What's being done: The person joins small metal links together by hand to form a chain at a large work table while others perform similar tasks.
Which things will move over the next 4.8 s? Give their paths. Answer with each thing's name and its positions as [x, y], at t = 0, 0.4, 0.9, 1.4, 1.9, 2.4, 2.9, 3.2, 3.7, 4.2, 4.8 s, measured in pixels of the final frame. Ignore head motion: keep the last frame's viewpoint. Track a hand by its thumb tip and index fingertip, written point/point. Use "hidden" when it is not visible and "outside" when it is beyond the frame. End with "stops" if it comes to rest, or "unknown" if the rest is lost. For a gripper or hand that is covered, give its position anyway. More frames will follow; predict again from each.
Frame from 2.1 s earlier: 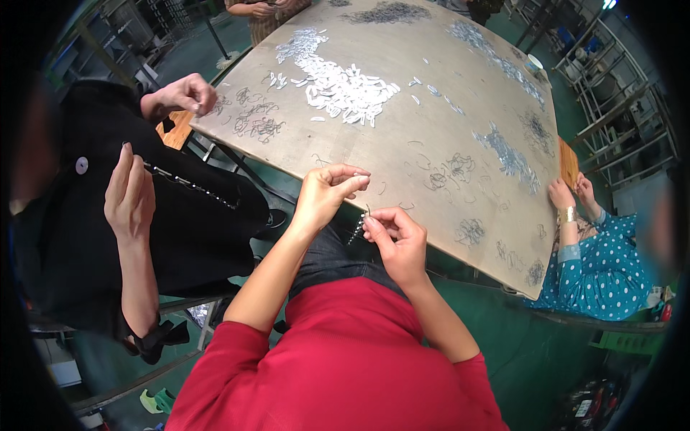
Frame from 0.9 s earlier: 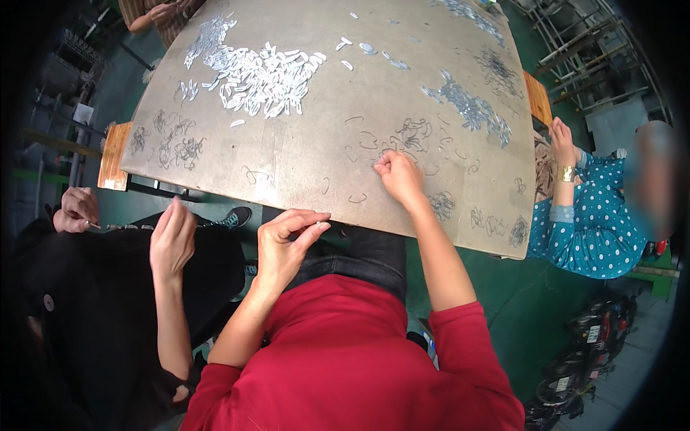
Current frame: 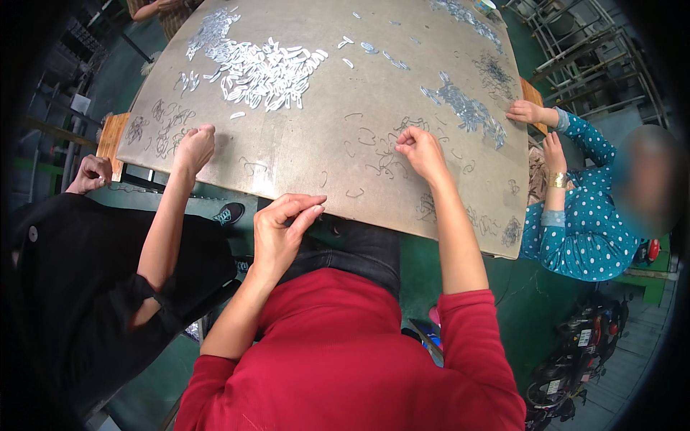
chain of metal links and hooks: [322, 204] [320, 211] [314, 213] [323, 216] [323, 213] [325, 213] [316, 207] [312, 215] [322, 210] [319, 210] [316, 216]
small curved wire hook: [397, 144] [329, 200] [331, 199] [329, 209] hidden hidden hidden hidden hidden hidden hidden
small curved wire hook: hidden hidden hidden hidden hidden hidden hidden [356, 178] [325, 199] [325, 201] [329, 218]
left hand: [317, 210]/[320, 199] [312, 207]/[316, 197] [284, 142]/[281, 136] [272, 115]/[272, 109] [320, 194]/[326, 182] [317, 207]/[323, 196] [308, 212]/[314, 201] [307, 211]/[312, 200] [314, 211]/[317, 199] [307, 210]/[312, 197] [297, 101]/[301, 95]
right hand: [399, 147]/[402, 142] [335, 204]/[343, 196] [333, 209]/[343, 206] [331, 218]/[341, 215] [332, 214]/[341, 211] [339, 212]/[345, 207] [395, 166]/[399, 161] [360, 184]/[359, 177] [327, 206]/[326, 205] [327, 209]/[328, 208] [327, 223]/[329, 220]

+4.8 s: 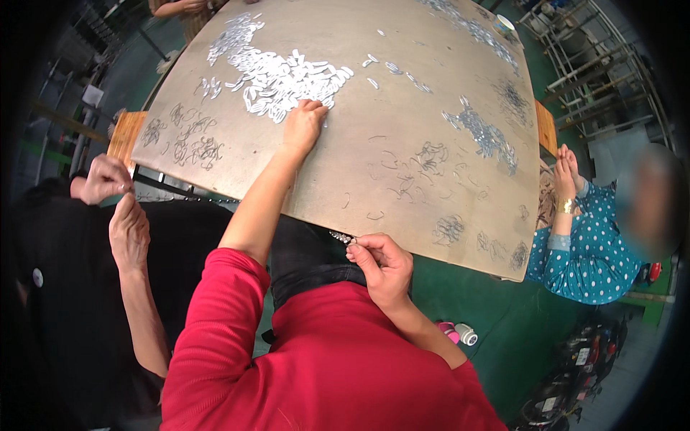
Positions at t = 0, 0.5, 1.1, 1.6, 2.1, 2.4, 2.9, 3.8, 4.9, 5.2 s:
chain of metal links and hooks: [343, 238] [352, 241] [357, 243] [350, 238] [344, 234] [340, 230] [349, 232] [337, 244] [352, 248] [356, 244]
small curved wire hook: hidden hidden hidden hidden hidden [392, 169] [352, 219] [355, 238] hidden hidden
flat silver metal link: hidden [343, 180] [358, 235] hidden hidden hidden hidden hidden hidden hidden
left hand: [321, 117]/[325, 111] [341, 176]/[341, 171] [350, 240]/[352, 230] [342, 242]/[343, 233] [338, 240]/[339, 231] [335, 233]/[335, 225] [339, 236]/[338, 226] [301, 120]/[298, 119] [353, 231]/[356, 225] [354, 240]/[358, 231]
right hand: [353, 245]/[355, 242] [357, 247]/[359, 245] [358, 248]/[362, 245] [421, 167]/[423, 166] [412, 159]/[416, 156] [396, 172]/[400, 170] [362, 226]/[369, 223] [358, 250]/[371, 251] [362, 251]/[372, 252] [358, 250]/[365, 247]

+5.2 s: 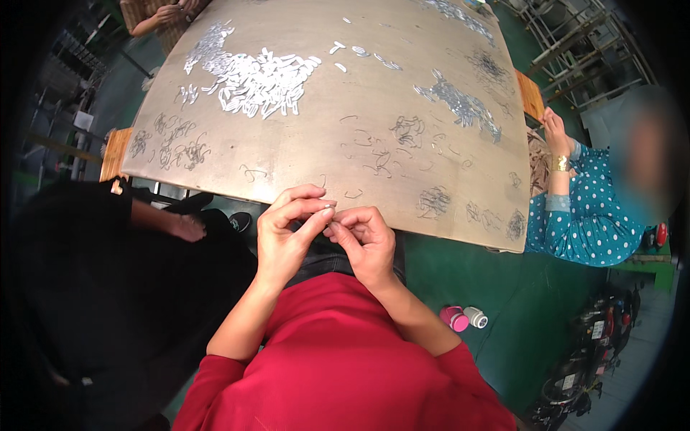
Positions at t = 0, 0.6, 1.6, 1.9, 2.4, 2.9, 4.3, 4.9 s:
chain of metal links and hooks: [330, 219] [321, 209] [315, 206] [319, 207] [319, 217] [305, 218] [331, 209] [316, 203]
small curved wire hook: hidden hidden [417, 125] [337, 201] [327, 207] [324, 210] hidden hidden
left hand: [327, 214]/[329, 204] [317, 215]/[320, 204] [310, 214]/[312, 204] [314, 211]/[316, 202] [312, 215]/[311, 204] [285, 174]/[285, 164] [326, 202]/[323, 196] [312, 208]/[307, 200]
right hand: [335, 226]/[341, 222] [399, 144]/[402, 139] [417, 130]/[419, 128] [346, 204]/[353, 186] [333, 216]/[345, 211] [327, 222]/[341, 223] [334, 217]/[346, 215] [421, 125]/[424, 124]

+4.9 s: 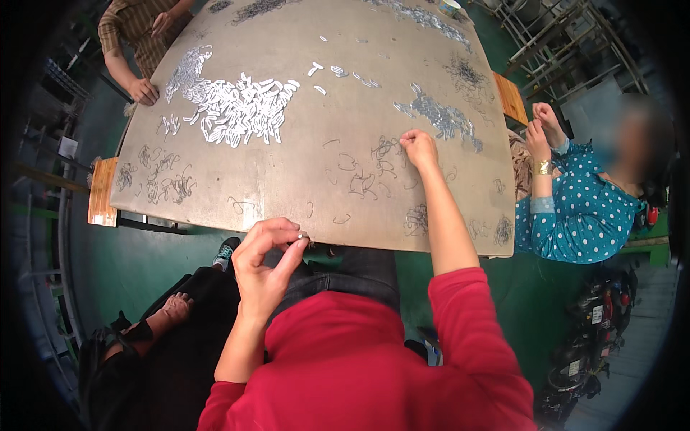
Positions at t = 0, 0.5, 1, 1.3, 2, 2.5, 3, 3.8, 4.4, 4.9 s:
chain of metal links and hooks: [305, 238] [298, 237] [314, 228] [325, 223] [349, 242] [424, 301] [544, 388] outside outside outside
left hand: [303, 243]/[297, 236] [296, 253]/[294, 246] [308, 250]/[305, 243] [311, 251]/[307, 244] [301, 251]/[301, 232] [356, 191]/[359, 186] [405, 241]/[436, 225] [405, 234]/[433, 222] [403, 228]/[428, 214] [403, 227]/[429, 212]
right hand: [401, 140]/[404, 139] [393, 148]/[396, 146] [404, 155]/[407, 148] [384, 191]/[389, 181] [360, 287]/[377, 276] unknown

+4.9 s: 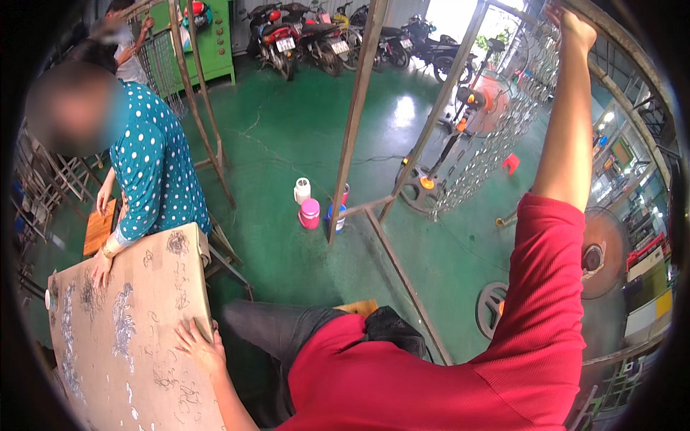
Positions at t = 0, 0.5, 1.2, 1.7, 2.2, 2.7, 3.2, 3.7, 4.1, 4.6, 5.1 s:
chain of metal links and hooks: [515, 124] [510, 150] hidden hidden hidden hidden hidden hidden hidden hidden hidden
left hand: [214, 336]/[189, 322] [215, 335]/[191, 321] [222, 400]/[203, 402] outside outside unknown
right hand: [562, 7]/[563, 9] [562, 12]/[571, 15] [205, 340]/[193, 337] [164, 347]/[149, 338] [163, 369]/[154, 369] [131, 384]/[123, 381] [131, 384]/[123, 382] [134, 386]/[128, 385] unknown

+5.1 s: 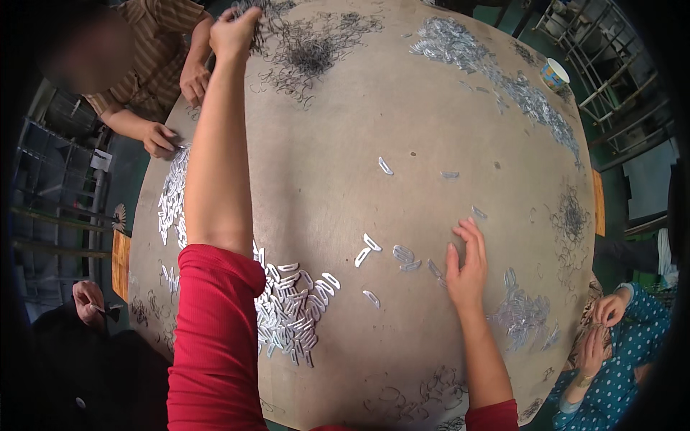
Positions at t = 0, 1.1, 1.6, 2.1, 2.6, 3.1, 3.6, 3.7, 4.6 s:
bunch of dark wire hooks: [259, 22] [254, 75] [280, 84] [233, 20] [444, 365] [398, 385] stops
left hand: [255, 10]/[247, 9] [262, 65]/[240, 61] [267, 82]/[248, 79] outside [442, 381]/[440, 351] [368, 387]/[379, 377] [302, 418]/[302, 415] [301, 407]/[289, 398] [315, 418]/[281, 407]
right hand: [454, 248]/[457, 233] [449, 235]/[455, 220] [446, 233]/[451, 219] [448, 230]/[452, 216] [486, 336]/[485, 324] [483, 351]/[483, 344] [470, 296]/[479, 291] [496, 262]/[502, 256] [467, 260]/[473, 253]

